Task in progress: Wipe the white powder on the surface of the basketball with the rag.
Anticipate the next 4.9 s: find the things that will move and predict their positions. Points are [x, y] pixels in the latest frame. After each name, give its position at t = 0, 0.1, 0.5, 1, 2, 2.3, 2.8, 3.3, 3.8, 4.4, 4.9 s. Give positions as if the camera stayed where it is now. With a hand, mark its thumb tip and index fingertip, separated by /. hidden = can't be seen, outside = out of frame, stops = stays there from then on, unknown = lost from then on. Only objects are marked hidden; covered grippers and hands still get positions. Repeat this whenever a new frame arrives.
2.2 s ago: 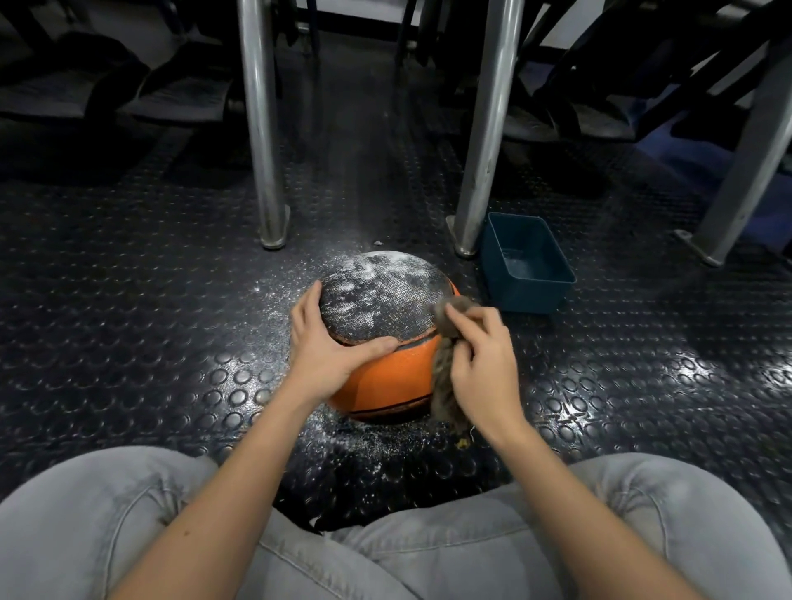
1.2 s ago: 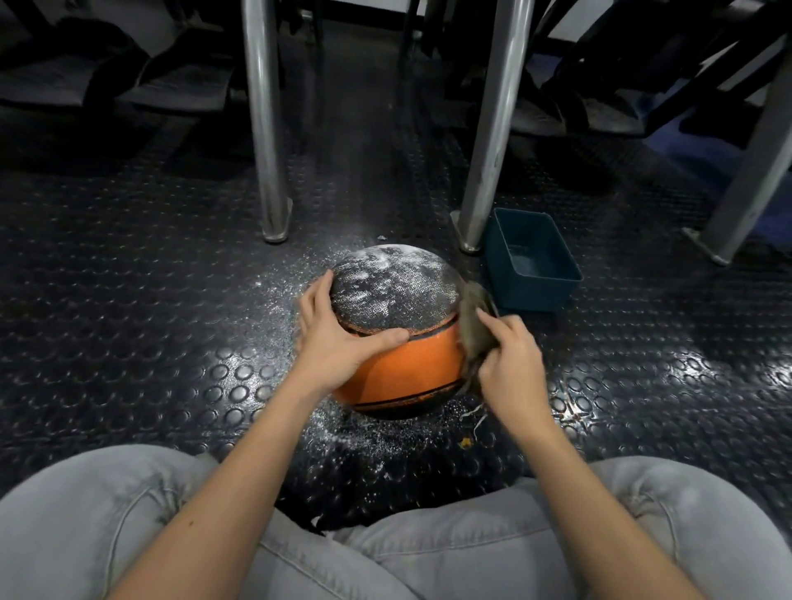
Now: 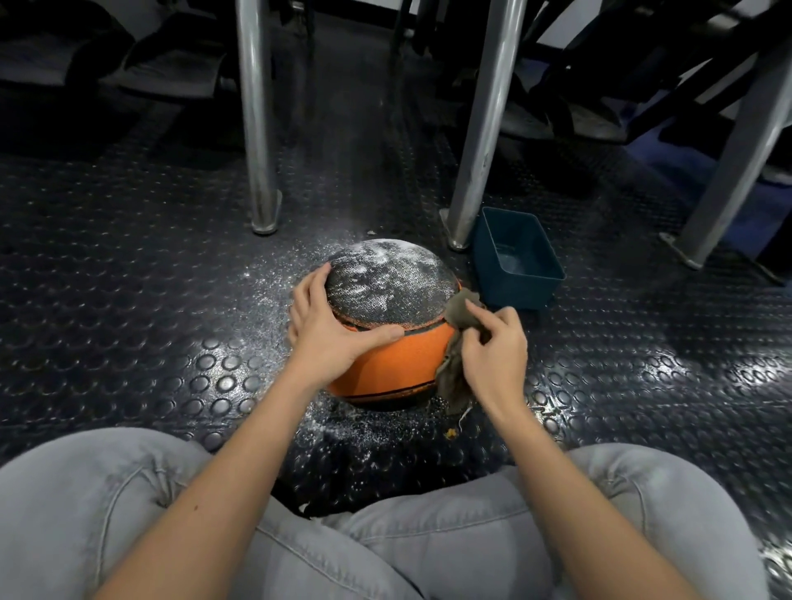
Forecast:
olive-brown rag: [458, 349] [434, 355] [460, 349] [465, 336] [470, 346] [447, 359] [467, 356] [424, 330] [468, 340] [453, 363] [451, 366]
left hand: [405, 329]/[334, 256] [405, 328]/[329, 256] [404, 325]/[325, 256] [406, 311]/[326, 254] [410, 341]/[357, 257] [400, 341]/[350, 259] [401, 334]/[352, 262] [393, 313]/[331, 256] [420, 325]/[351, 256] [420, 332]/[353, 260] [421, 338]/[356, 262]
right hand: [474, 322]/[470, 295] [445, 341]/[441, 312] [475, 317]/[471, 288] [476, 306]/[466, 282] [482, 311]/[473, 287] [453, 344]/[444, 314] [477, 328]/[470, 302] [412, 340]/[411, 308] [471, 294]/[468, 280] [449, 315]/[439, 307] [445, 319]/[438, 316]

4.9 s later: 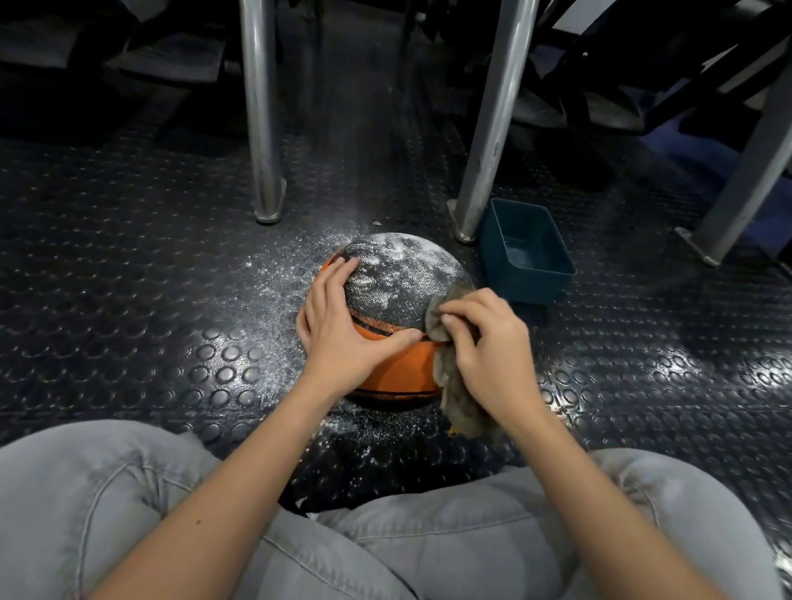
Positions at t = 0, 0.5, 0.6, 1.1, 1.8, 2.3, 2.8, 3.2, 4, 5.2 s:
olive-brown rag: [454, 364] [447, 366] [475, 357] [494, 355] [475, 292] [446, 324] [435, 345] [468, 346] [492, 315] [497, 322]
left hand: [423, 334]/[358, 254] [425, 333]/[361, 254] [431, 332]/[366, 252] [428, 328]/[365, 249] [436, 338]/[377, 252] [424, 329]/[366, 249] [422, 329]/[361, 250] [422, 329]/[358, 251] [439, 357]/[366, 254] [446, 349]/[380, 254]
right hand: [449, 314]/[442, 311] [440, 317]/[435, 313] [467, 300]/[460, 294] [488, 297]/[480, 288] [494, 273]/[489, 250] [449, 310]/[438, 297] [438, 312]/[429, 301] [463, 297]/[452, 289] [478, 269]/[470, 263] [489, 264]/[478, 256]

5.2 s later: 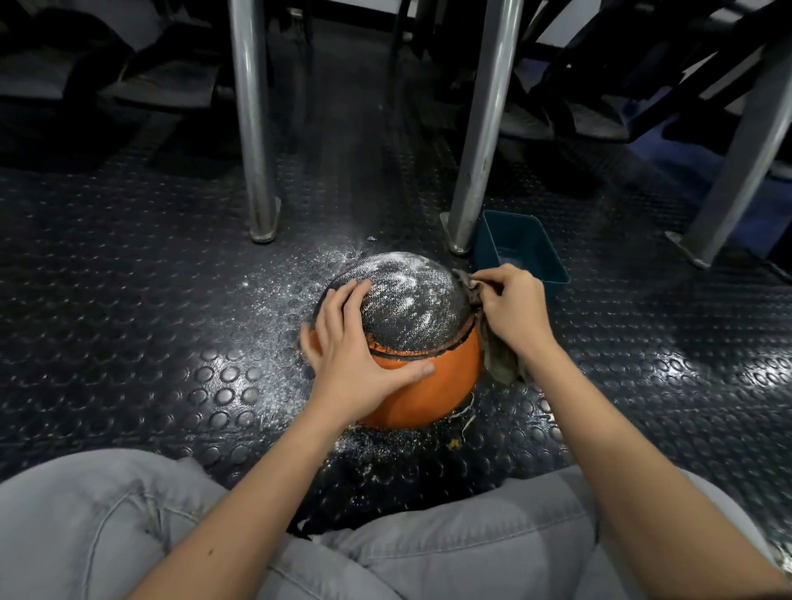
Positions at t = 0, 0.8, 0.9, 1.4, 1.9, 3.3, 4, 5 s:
olive-brown rag: [493, 334] [463, 377] [449, 389] [457, 383] [462, 378] [443, 373] [434, 359] [333, 310]
left hand: [442, 365]/[375, 272] [440, 367]/[368, 277] [440, 367]/[370, 277] [443, 363]/[366, 277] [443, 364]/[365, 277] [429, 359]/[370, 267] [428, 350]/[416, 329] [307, 273]/[291, 268]
right hand: [482, 278]/[472, 270] [454, 322]/[452, 315] [437, 349]/[435, 340] [446, 335]/[445, 326] [450, 328]/[449, 321] [436, 346]/[430, 334] [478, 334]/[457, 324] [418, 361]/[477, 304]

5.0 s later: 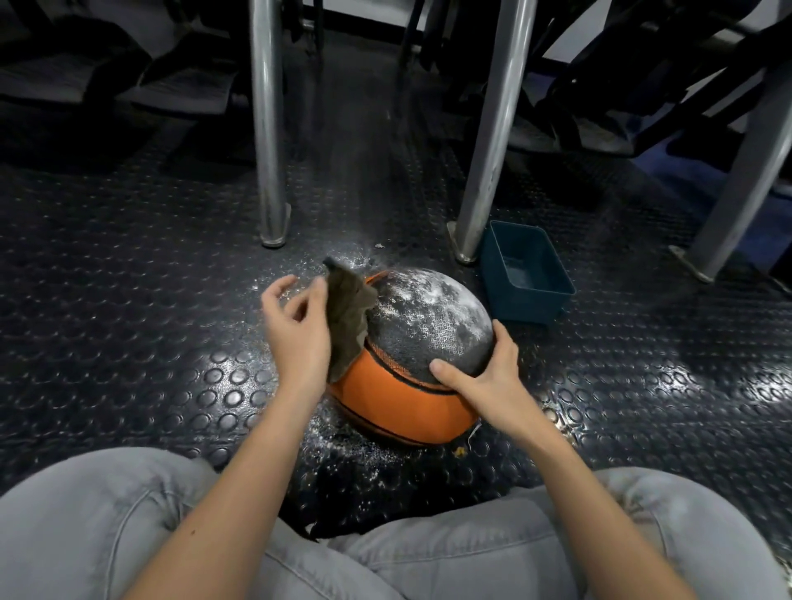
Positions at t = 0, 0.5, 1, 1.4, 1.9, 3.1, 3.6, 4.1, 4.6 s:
olive-brown rag: [346, 315] [365, 322] [337, 326] [374, 323] [394, 337] [387, 330] [399, 338] [377, 333] [344, 327]
left hand: [322, 278]/[307, 273] [377, 307]/[373, 296] [345, 283]/[344, 277] [375, 291]/[378, 284] [415, 313]/[419, 306] [403, 299]/[404, 301] [417, 312]/[420, 316] [391, 295]/[397, 300] [341, 286]/[346, 283]

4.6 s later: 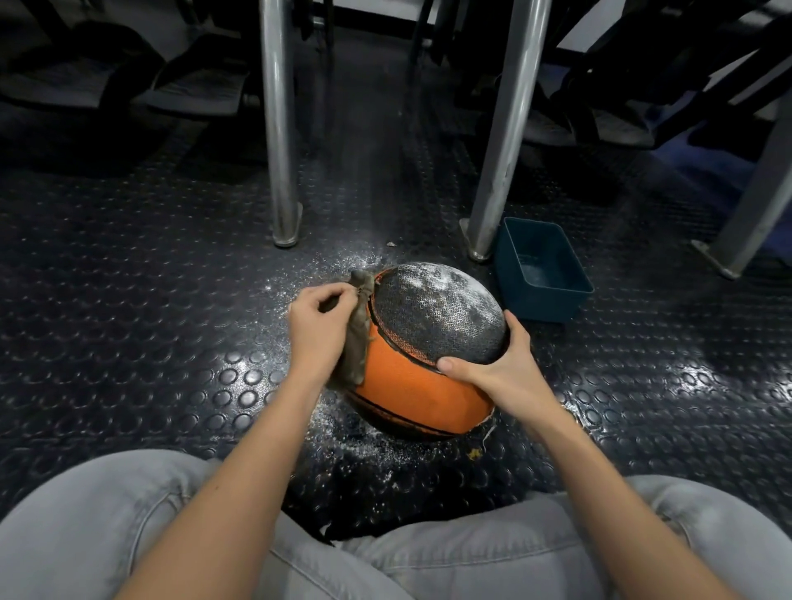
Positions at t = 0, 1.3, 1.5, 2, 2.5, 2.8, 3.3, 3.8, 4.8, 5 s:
olive-brown rag: [356, 329] [351, 343] [400, 347] [356, 352] [351, 358] [419, 349] [446, 369] [469, 379] [459, 374] [505, 360]
left hand: [353, 287]/[358, 284] [341, 302]/[349, 301] [408, 309]/[407, 316] [342, 309]/[353, 309] [335, 313]/[346, 314] [430, 316]/[432, 321] [446, 318]/[443, 302] [394, 297]/[398, 272] [433, 305]/[391, 275] [438, 308]/[397, 273]
right hand: [440, 365]/[500, 301] [445, 363]/[503, 302] [441, 357]/[503, 303] [450, 358]/[505, 302] [454, 354]/[504, 301] [453, 350]/[506, 302] [456, 355]/[496, 302] [464, 352]/[504, 297] [480, 348]/[469, 326] [522, 316]/[511, 299]

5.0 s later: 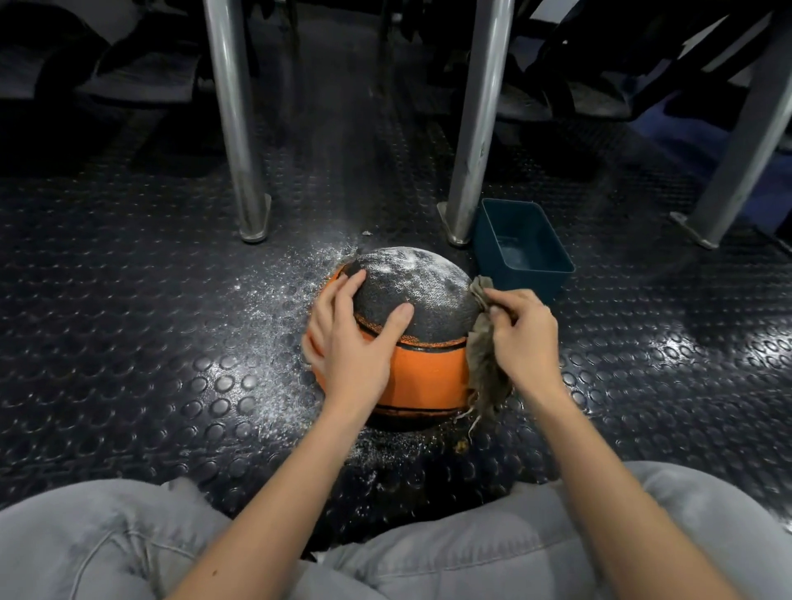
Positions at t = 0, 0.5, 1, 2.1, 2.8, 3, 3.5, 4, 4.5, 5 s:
orange and black ball: [398, 336] [399, 341] [394, 343] [378, 340] [375, 348] [370, 346] [369, 344] [371, 346] stops
olive-brown rag: [485, 350] [494, 360] [482, 369] [450, 338] [413, 372] [416, 372] [470, 322] [456, 358] [480, 357] [462, 379]
left hand: [410, 302]/[365, 267] [408, 316]/[367, 273] [393, 321]/[352, 277] [360, 305]/[325, 270] [321, 293]/[300, 286] [324, 301]/[296, 287] [326, 306]/[305, 280] [328, 303]/[305, 277] [327, 306]/[303, 280] [360, 309]/[313, 293]
right hand: [501, 304]/[488, 286] [505, 311]/[487, 296] [503, 328]/[485, 311] [466, 321]/[442, 296] [418, 370]/[394, 355] [426, 363]/[403, 345] [460, 333]/[465, 294] [480, 347]/[464, 312] [499, 339]/[490, 308] [480, 342]/[472, 309]

